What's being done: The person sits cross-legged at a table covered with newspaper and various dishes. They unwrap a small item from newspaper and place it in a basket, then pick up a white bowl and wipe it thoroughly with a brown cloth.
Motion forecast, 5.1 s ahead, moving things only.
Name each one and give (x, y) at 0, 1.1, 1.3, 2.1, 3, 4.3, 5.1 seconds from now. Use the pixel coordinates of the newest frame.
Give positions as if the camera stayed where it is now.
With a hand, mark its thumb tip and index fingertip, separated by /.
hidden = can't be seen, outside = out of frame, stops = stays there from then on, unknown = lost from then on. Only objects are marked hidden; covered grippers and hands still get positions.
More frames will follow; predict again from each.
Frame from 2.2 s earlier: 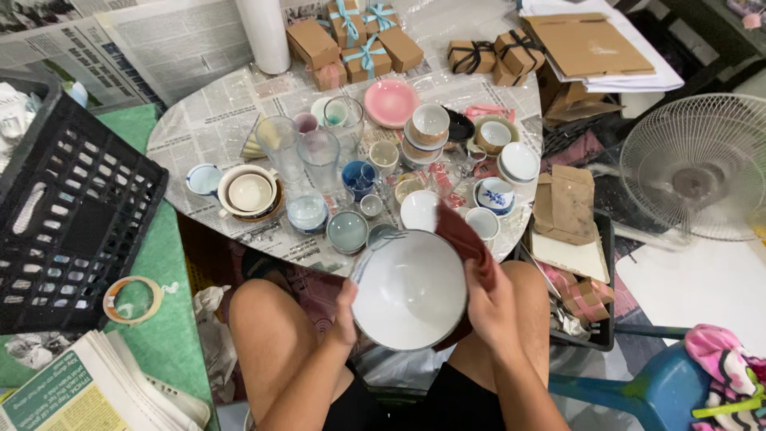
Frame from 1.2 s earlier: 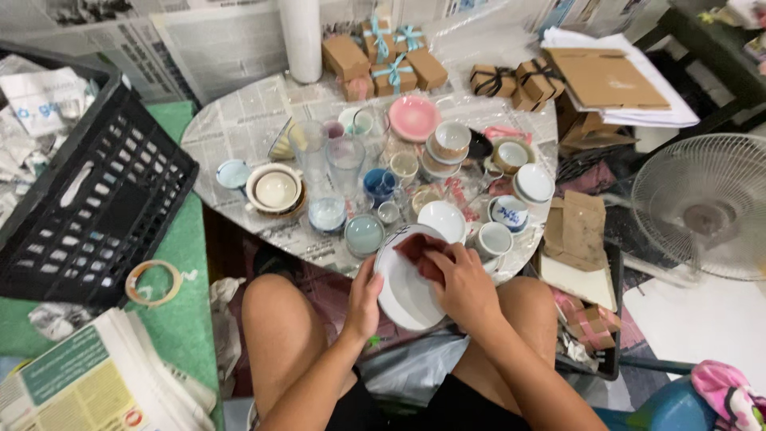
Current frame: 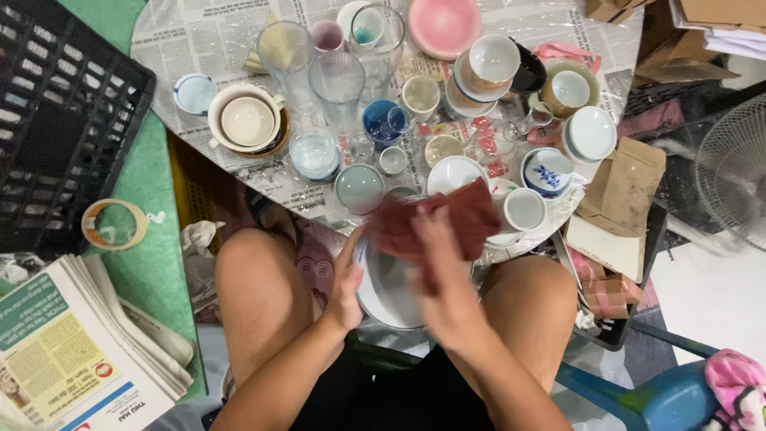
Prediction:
large white bowl with blue pattern: (399, 278) (412, 264) (384, 249) (404, 225) (404, 301) (250, 274) (276, 291)
reddish-brown cloth: (433, 225) (393, 263) (362, 286) (502, 248) (396, 325) (344, 291) (406, 277)
left hand: (355, 263)/(371, 222) (348, 266)/(378, 233) (316, 255)/(354, 217) (355, 229)/(382, 222) (374, 277)/(378, 267) (327, 256)/(343, 253) (308, 257)/(323, 250)
right hand: (420, 278)/(438, 228) (366, 326)/(361, 259) (365, 343)/(356, 301) (451, 262)/(457, 242) (420, 317)/(382, 287) (343, 368)/(308, 343) (430, 255)/(412, 247)

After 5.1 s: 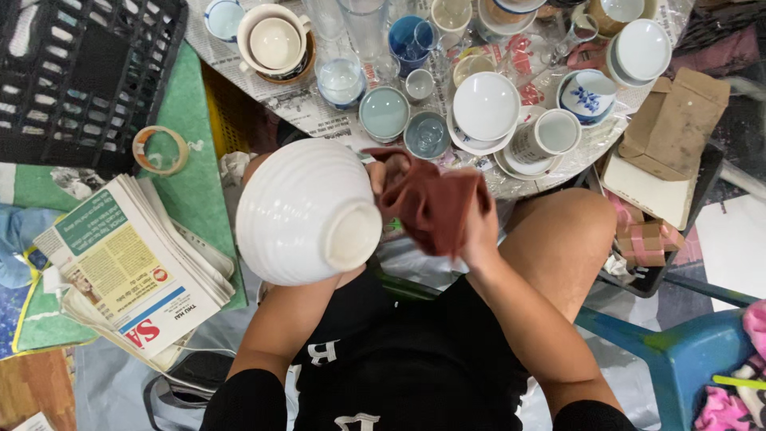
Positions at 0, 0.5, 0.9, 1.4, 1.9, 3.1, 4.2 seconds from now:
large white bowl with blue pattern: (308, 212) (378, 197) (399, 208) (433, 231) (391, 191) (395, 194) (388, 199)
reddish-brown cloth: (433, 204) (417, 199) (443, 200) (484, 166) (482, 216) (496, 193) (367, 217)
left hand: (337, 182)/(352, 174) (394, 176)/(414, 165) (393, 166)/(402, 164) (419, 183)/(422, 174) (368, 152)/(381, 145) (374, 156)/(392, 148) (390, 180)/(408, 159)
right hand: (458, 179)/(440, 176) (432, 246)/(443, 174) (434, 243)/(453, 160) (484, 210)/(465, 181) (530, 214)/(510, 175) (568, 154)/(571, 147) (379, 272)/(371, 222)

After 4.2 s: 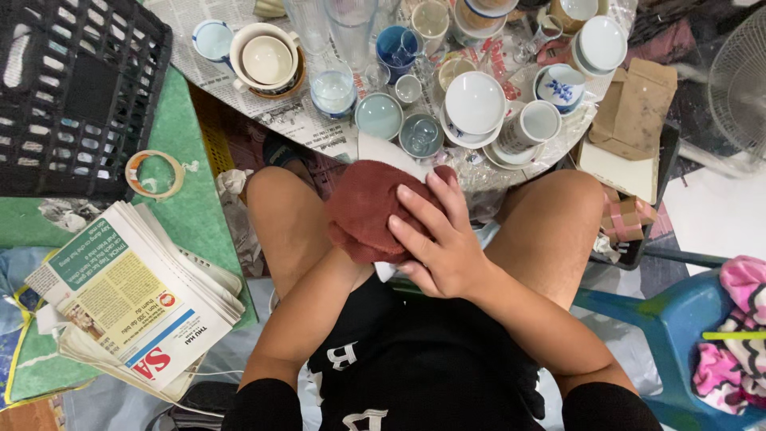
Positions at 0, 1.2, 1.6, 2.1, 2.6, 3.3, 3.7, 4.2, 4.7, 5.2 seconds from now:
large white bowl with blue pattern: (385, 198) (308, 180) (309, 205) (408, 228) (400, 234) (439, 185) (428, 168) (427, 156) (434, 167) (405, 160)
reddish-brown cloth: (377, 210) (326, 244) (383, 242) (438, 181) (423, 180) (489, 147) (558, 154) (397, 162) (409, 143) (410, 172)
left hand: (387, 178)/(400, 158) (341, 164)/(363, 164) (347, 185)/(365, 171) (414, 177)/(427, 160) (400, 188)/(403, 163) (412, 202)/(414, 148) (382, 161)/(398, 153) (365, 161)/(395, 152) (384, 172)/(383, 147) (356, 164)/(371, 144)
right hand: (393, 262)/(383, 212) (346, 282)/(345, 241) (362, 279)/(362, 232) (481, 222)/(447, 175) (432, 285)/(433, 179) (478, 164)/(490, 150) (573, 144)/(599, 129) (408, 202)/(388, 169) (412, 167)/(419, 124) (421, 194)/(426, 172)

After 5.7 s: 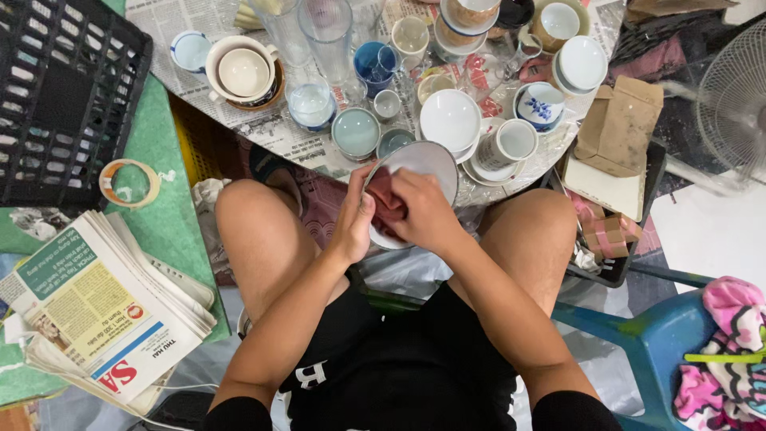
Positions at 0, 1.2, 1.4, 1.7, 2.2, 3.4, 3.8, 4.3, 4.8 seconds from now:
large white bowl with blue pattern: (412, 189) (374, 200) (400, 235) (395, 211) (342, 167) (298, 195) (375, 200) (356, 183) (289, 181)
reddish-brown cloth: (385, 201) (447, 201) (424, 168) (434, 146) (380, 220) (368, 219) (419, 173) (366, 193) (337, 190)
left hand: (364, 195)/(376, 162) (365, 190)/(371, 179) (375, 213)/(377, 190) (366, 187)/(371, 184) (338, 173)/(359, 160) (342, 182)/(363, 165) (377, 197)/(397, 184) (362, 193)/(379, 174) (324, 135)/(338, 104)
right hand: (385, 218)/(388, 197) (427, 205)/(431, 163) (460, 199)/(429, 166) (469, 184)/(430, 157) (369, 234)/(376, 197) (385, 244)/(372, 203) (441, 185)/(423, 168) (362, 249)/(337, 214) (351, 266)/(316, 243)

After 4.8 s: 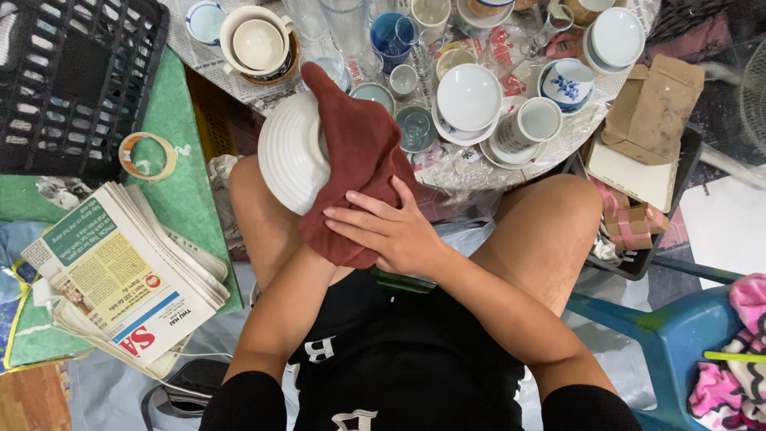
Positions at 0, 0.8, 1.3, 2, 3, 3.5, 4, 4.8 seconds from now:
large white bowl with blue pattern: (309, 156) (318, 167) (405, 187) (363, 149) (324, 163) (416, 207) (380, 193) (298, 161)
reddish-brown cloth: (357, 168) (395, 190) (437, 135) (383, 166) (395, 176) (443, 142) (394, 162) (367, 175)
left hand: (346, 108)/(362, 75) (363, 156)/(379, 129) (412, 193)/(425, 169) (414, 167)/(419, 125) (379, 148)/(380, 110) (426, 202)/(433, 170) (446, 192)/(431, 122) (366, 136)/(367, 100)
right hand: (368, 246)/(333, 221) (405, 201)/(393, 178) (454, 157)/(447, 137) (379, 243)/(353, 202) (421, 204)/(397, 164) (456, 178)/(439, 156) (398, 248)/(370, 194) (393, 245)/(359, 217)

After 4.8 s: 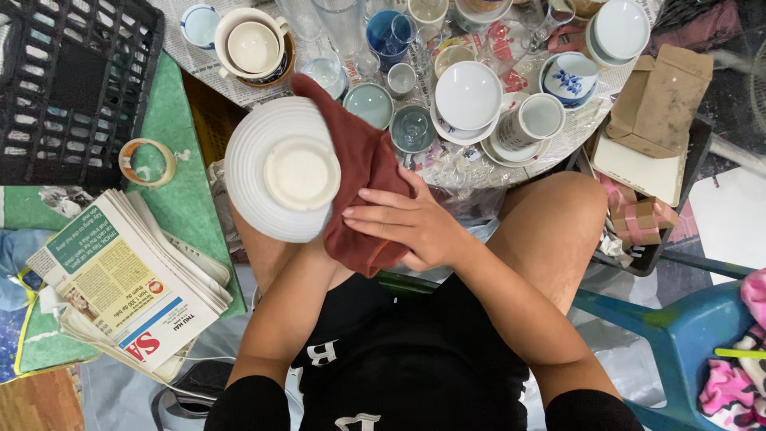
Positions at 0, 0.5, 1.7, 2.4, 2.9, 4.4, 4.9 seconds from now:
large white bowl with blue pattern: (291, 169) (333, 183) (404, 171) (422, 158) (416, 171) (406, 165) (420, 153)
reddish-brown cloth: (361, 180) (410, 180) (508, 164) (397, 173) (383, 158) (410, 151) (398, 198)
left hand: (357, 141)/(359, 104) (378, 159)/(382, 132) (353, 159)/(378, 149) (359, 159)/(394, 146) (356, 168)/(375, 140) (358, 169)/(368, 139) (357, 166)/(378, 139)
right hand: (389, 248)/(355, 222) (426, 212)/(412, 162) (498, 140)/(509, 129) (410, 217)/(387, 178) (385, 186)/(382, 145) (407, 169)/(405, 129) (405, 212)/(385, 180)

